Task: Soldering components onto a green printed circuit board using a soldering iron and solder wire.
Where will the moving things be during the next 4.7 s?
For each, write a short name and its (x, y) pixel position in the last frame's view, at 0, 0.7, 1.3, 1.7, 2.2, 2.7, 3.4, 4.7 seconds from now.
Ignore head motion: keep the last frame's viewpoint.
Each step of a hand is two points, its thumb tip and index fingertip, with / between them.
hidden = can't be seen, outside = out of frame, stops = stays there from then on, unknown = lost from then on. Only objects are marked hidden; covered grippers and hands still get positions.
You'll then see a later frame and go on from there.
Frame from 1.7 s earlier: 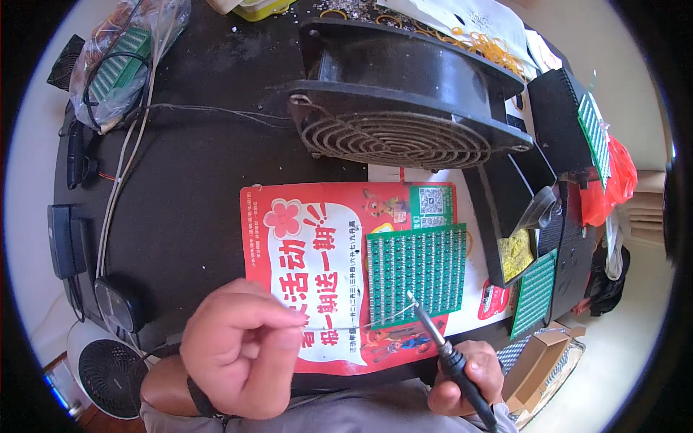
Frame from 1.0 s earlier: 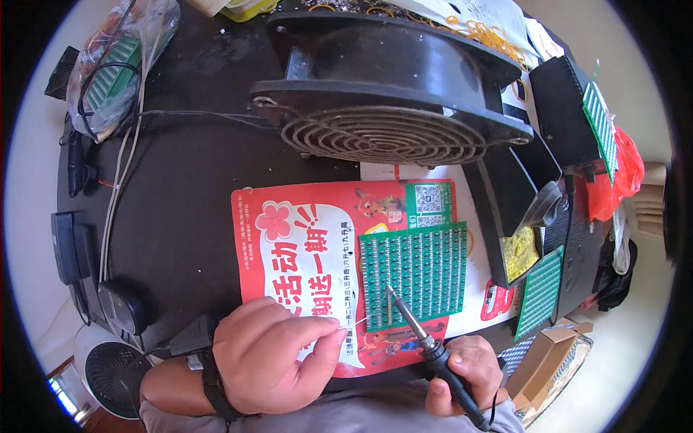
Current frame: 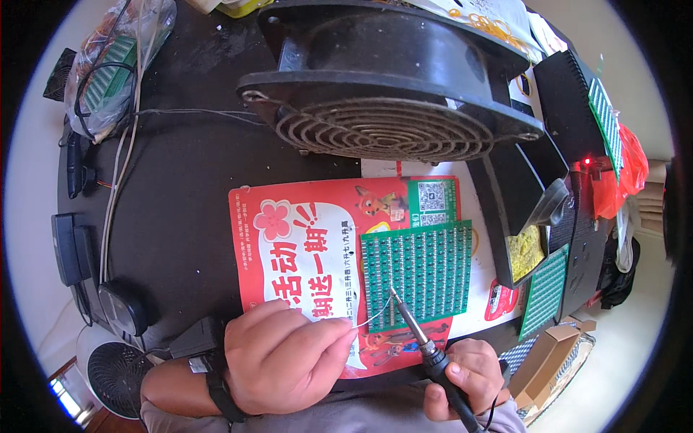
soldering iron with black handle: (435, 363) (434, 367) (434, 369) (434, 371) (432, 372) (431, 374) (432, 370) (430, 377)
thin silver solder wire: (375, 315) (371, 315) (375, 321) (375, 321) (377, 321) (379, 323) (375, 321) (376, 354)
left hand: (344, 334)/(341, 329) (337, 334)/(342, 322) (337, 338)/(339, 329) (342, 338)/(345, 326) (343, 341)/(346, 329) (338, 341)/(347, 334) (345, 343)/(343, 335) (338, 360)/(340, 357)
right hand: (428, 385)/(451, 368) (424, 387)/(446, 373) (426, 389)/(448, 374) (426, 390)/(447, 378) (423, 392)/(446, 382) (422, 396)/(445, 384) (422, 392)/(445, 380) (424, 398)/(445, 389)

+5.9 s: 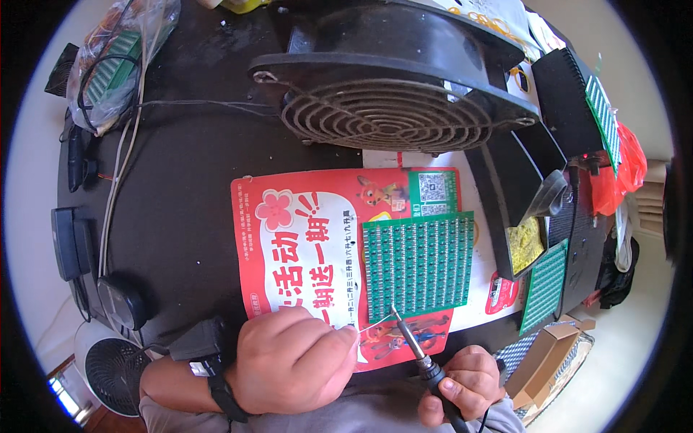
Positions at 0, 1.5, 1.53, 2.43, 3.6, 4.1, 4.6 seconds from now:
soldering iron with black handle: (434, 377) (433, 378) (433, 378) (449, 372) (473, 368) (576, 260) (551, 239)
left hand: (342, 339)/(343, 338) (346, 345)/(355, 331) (346, 345)/(355, 331) (334, 335)/(344, 329) (132, 283)/(134, 279) unknown
right hand: (427, 396)/(446, 385) (431, 399)/(448, 388) (432, 399)/(448, 388) (458, 397)/(470, 373) (483, 401)/(494, 370) (546, 289)/(572, 272) (530, 258)/(557, 241)

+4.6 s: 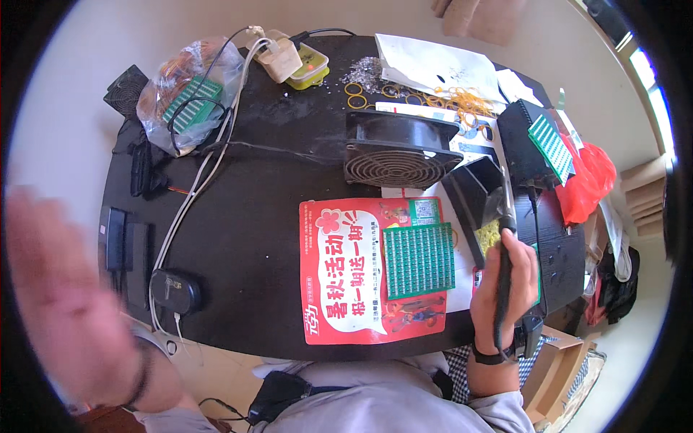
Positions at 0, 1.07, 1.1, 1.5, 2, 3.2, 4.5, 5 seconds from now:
soldering iron with black handle: (507, 233) (455, 287) (462, 283) (453, 299) (466, 295) (468, 305) (467, 299) (457, 297)
thin silver solder wire: hidden (381, 251) (381, 251) (379, 254) (384, 249) (398, 268) (389, 270) (391, 270)
green printed circuit board: (419, 261) (419, 261) (419, 261) (418, 265) (411, 261) (403, 281) stops
left hand: (25, 208)/(38, 189) (349, 266)/(344, 259) (349, 267)/(345, 259) (343, 265)/(338, 260) (348, 264)/(343, 261) (352, 280)/(354, 268) (346, 292)/(349, 281) (350, 292)/(350, 283)
right hand: (496, 250)/(509, 231) (437, 321)/(453, 297) (435, 322)/(449, 300) (421, 329)/(426, 312) (428, 318)/(441, 307) (409, 336)/(442, 312) (455, 319)/(478, 295) (447, 311)/(472, 292)

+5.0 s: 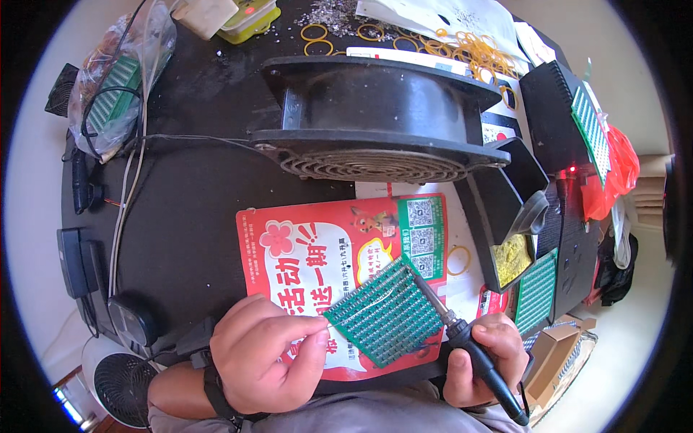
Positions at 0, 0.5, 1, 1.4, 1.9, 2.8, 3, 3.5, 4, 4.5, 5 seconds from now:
soldering iron with black handle: (459, 334) (460, 334) (456, 338) (454, 337) (452, 341) (449, 343) (448, 343) (446, 345) (443, 346) stops
left hand: (316, 333)/(315, 325) (316, 331)/(315, 323) (316, 326)/(318, 316) (319, 325)/(321, 315) stops
right hand: (445, 349)/(479, 331) (444, 352)/(480, 333) (447, 360)/(474, 335) (445, 361)/(477, 335) (442, 362)/(471, 337) (437, 365)/(470, 341) (437, 364)/(469, 342) (434, 364)/(465, 346) (432, 366)/(462, 345) stops

